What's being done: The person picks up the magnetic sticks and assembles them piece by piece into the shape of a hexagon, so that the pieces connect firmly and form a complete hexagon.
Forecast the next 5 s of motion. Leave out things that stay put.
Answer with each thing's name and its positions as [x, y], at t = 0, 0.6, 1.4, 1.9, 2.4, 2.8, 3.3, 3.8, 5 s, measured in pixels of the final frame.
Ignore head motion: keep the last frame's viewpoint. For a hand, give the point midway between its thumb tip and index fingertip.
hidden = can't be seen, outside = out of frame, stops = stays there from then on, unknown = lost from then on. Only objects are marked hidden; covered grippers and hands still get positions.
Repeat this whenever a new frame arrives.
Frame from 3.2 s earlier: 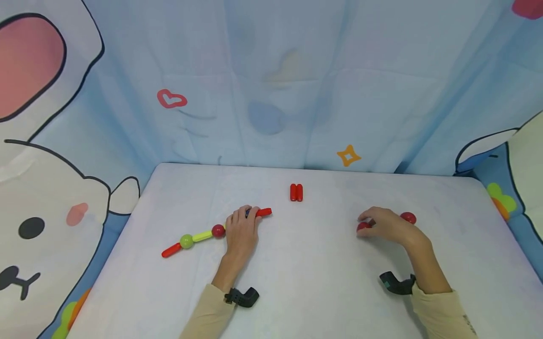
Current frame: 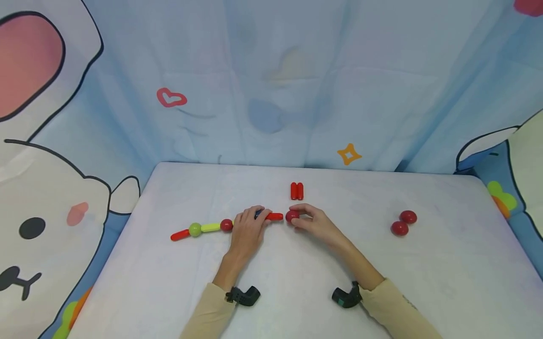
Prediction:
multicolored magnetic stick-and-ball chain: [227, 225] [224, 226] [217, 226] [215, 227] [212, 229] [210, 230] [208, 229] [208, 229] [204, 229]
red magnetic ball: [292, 217] [287, 217] [279, 216] [275, 213] [272, 209] [270, 211] [270, 214] [270, 213] [265, 210]
red magnetic stick: [300, 191] [300, 191] [300, 191] [300, 191] [300, 191] [300, 192] [300, 191] [307, 193] [282, 208]
right hand: [305, 213] [302, 214] [311, 208] [319, 203] [319, 200] [313, 186] [313, 193] [321, 198] [297, 207]

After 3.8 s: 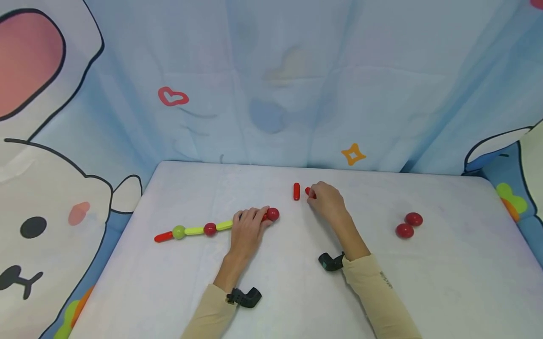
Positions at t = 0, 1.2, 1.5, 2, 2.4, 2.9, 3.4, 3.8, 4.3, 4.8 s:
multicolored magnetic stick-and-ball chain: [210, 229] [205, 229] [205, 229] [205, 230] [203, 230] [200, 231] stops
red magnetic ball: [272, 214] [267, 210] [266, 211] [266, 211] [263, 210] [259, 209] [257, 209] [258, 210] [257, 210] hidden
red magnetic stick: [310, 193] [285, 208] [284, 210] [282, 211] [278, 212] [277, 213] [274, 214] stops
right hand: [324, 199] [300, 208] [298, 209] [297, 210] [297, 212] [299, 214] [304, 209] [310, 204] [320, 199] [361, 199]

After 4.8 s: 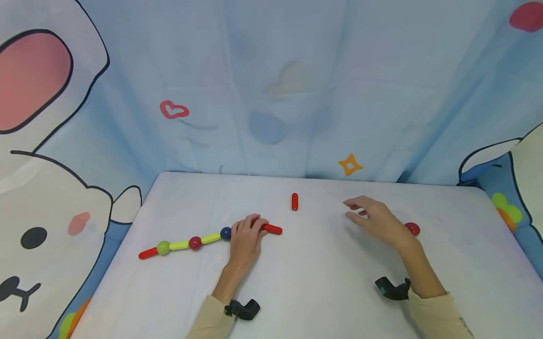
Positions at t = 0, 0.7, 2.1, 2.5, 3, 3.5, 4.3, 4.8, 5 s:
red magnetic ball: [412, 229] [409, 229] [330, 205] [308, 221] [298, 232] [298, 232] [287, 237] [279, 232] [277, 230]
right hand: [359, 209] [418, 221] [344, 204] [322, 220] [312, 231] [312, 232] [310, 234] [313, 231] [314, 231]

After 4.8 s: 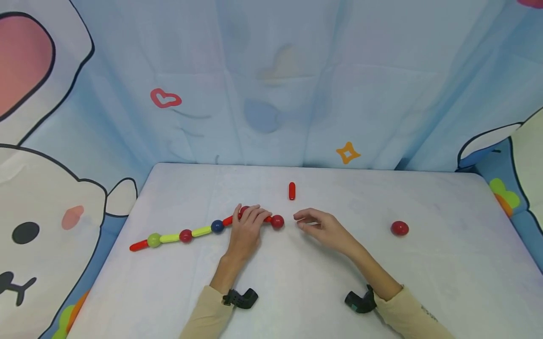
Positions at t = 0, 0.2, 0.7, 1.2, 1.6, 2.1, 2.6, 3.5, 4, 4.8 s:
red magnetic ball: [243, 212] [241, 210] [241, 210] [242, 207] [241, 195] [233, 195] [233, 195] hidden hidden [233, 198]
red magnetic stick: [266, 219] [264, 218] [263, 218] [264, 214] [263, 198] hidden hidden hidden hidden hidden
red magnetic ball: [277, 221] [274, 219] [273, 221] [273, 216] [273, 200] [264, 198] [264, 199] [265, 195] [264, 195] [262, 191]
red magnetic stick: [292, 191] [292, 191] [292, 191] [292, 191] [292, 191] [292, 191] [292, 191] [289, 190] [283, 194] [278, 196]
left hand: [281, 216] [278, 215] [277, 215] [278, 213] [278, 200] [271, 198] [280, 199] [281, 193] stops
right hand: [310, 220] [312, 220] [314, 218] [313, 201] [307, 182] [306, 187] [305, 193] [304, 190] [298, 193] [295, 195]

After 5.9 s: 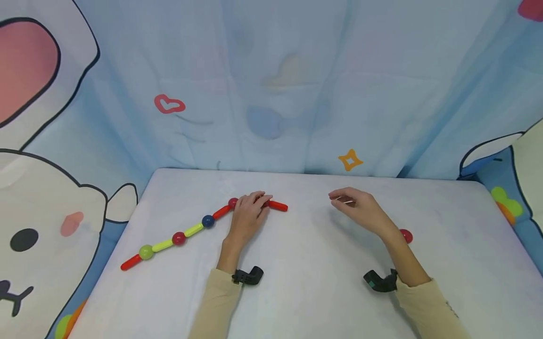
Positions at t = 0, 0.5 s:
right hand: [345, 199] [391, 208]

